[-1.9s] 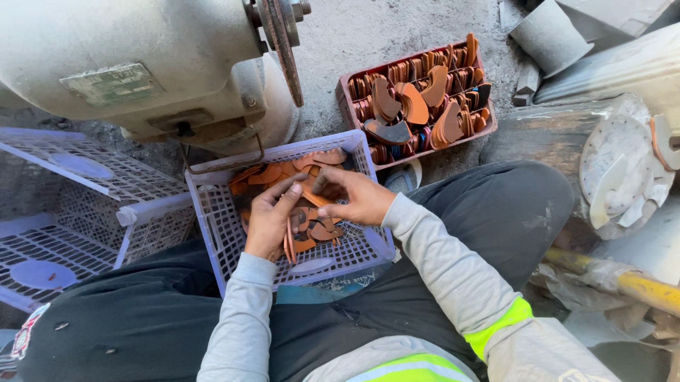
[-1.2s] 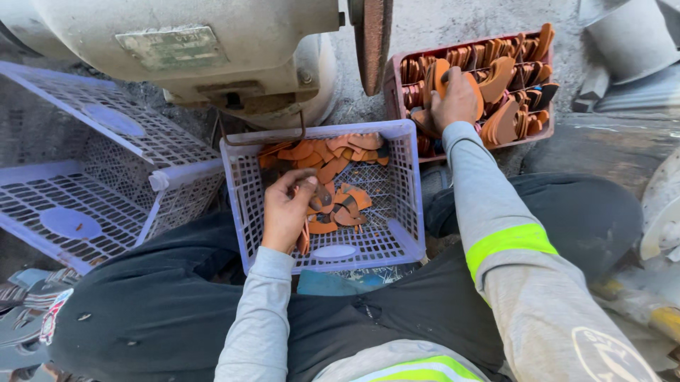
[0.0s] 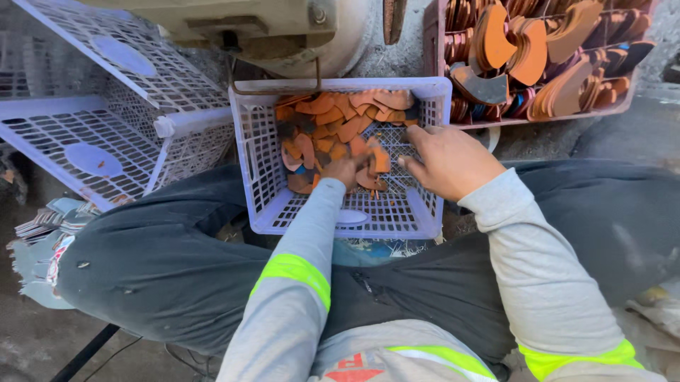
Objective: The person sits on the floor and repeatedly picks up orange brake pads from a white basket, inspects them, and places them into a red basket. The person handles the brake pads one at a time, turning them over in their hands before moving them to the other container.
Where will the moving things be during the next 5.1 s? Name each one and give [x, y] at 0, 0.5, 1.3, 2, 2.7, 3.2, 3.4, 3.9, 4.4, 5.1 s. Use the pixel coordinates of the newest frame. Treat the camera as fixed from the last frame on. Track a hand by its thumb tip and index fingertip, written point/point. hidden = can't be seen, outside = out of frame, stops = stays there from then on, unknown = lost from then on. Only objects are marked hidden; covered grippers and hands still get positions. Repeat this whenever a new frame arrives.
thin bunch of orange-brown brake pads: hidden hidden [380, 143] [420, 109] [405, 128] [395, 115] [365, 126] [330, 157] [324, 159] [351, 146]
left hand: [352, 176]/[368, 156] [338, 160]/[350, 140] [372, 143]/[374, 139] [320, 128]/[327, 121] [324, 192]/[330, 183] [350, 172]/[355, 164] [356, 156]/[354, 147] [309, 147]/[312, 124] [297, 137]/[309, 120] [303, 133]/[307, 126]
right hand: [404, 163]/[415, 140] [406, 158]/[416, 132] [388, 154]/[388, 120] [436, 110]/[447, 99] [424, 128]/[425, 107] [411, 118]/[418, 108] [384, 124]/[376, 117] [338, 180]/[335, 150] [343, 190]/[325, 152] [365, 172]/[366, 150]

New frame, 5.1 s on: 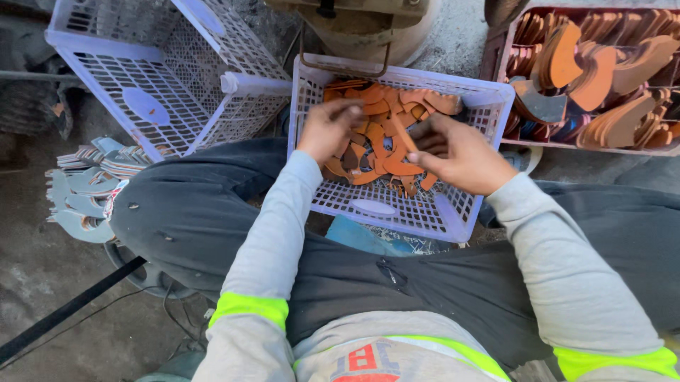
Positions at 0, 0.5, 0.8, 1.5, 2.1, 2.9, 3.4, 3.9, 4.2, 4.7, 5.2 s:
thin bunch of orange-brown brake pads: [405, 135] [428, 146] [429, 147] [430, 148] [416, 112] [381, 136] [387, 140] [421, 105] [415, 114] [419, 117] [423, 115]
left hand: [354, 117]/[359, 111] [377, 152]/[358, 110] [425, 187]/[431, 169] [360, 140]/[360, 134] [397, 117]/[398, 105] [363, 112]/[372, 93] [371, 110]/[379, 99] [336, 91]/[342, 91] [351, 116]/[344, 86] [450, 180]/[457, 170] [357, 142]/[363, 131]
right hand: [414, 162]/[417, 142] [434, 170]/[439, 148] [437, 167]/[437, 142] [441, 162]/[443, 147] [432, 120]/[436, 112] [396, 157]/[392, 140] [407, 140]/[398, 145] [419, 134]/[435, 118] [415, 141]/[432, 126] [419, 142]/[437, 122] [426, 140]/[439, 119]

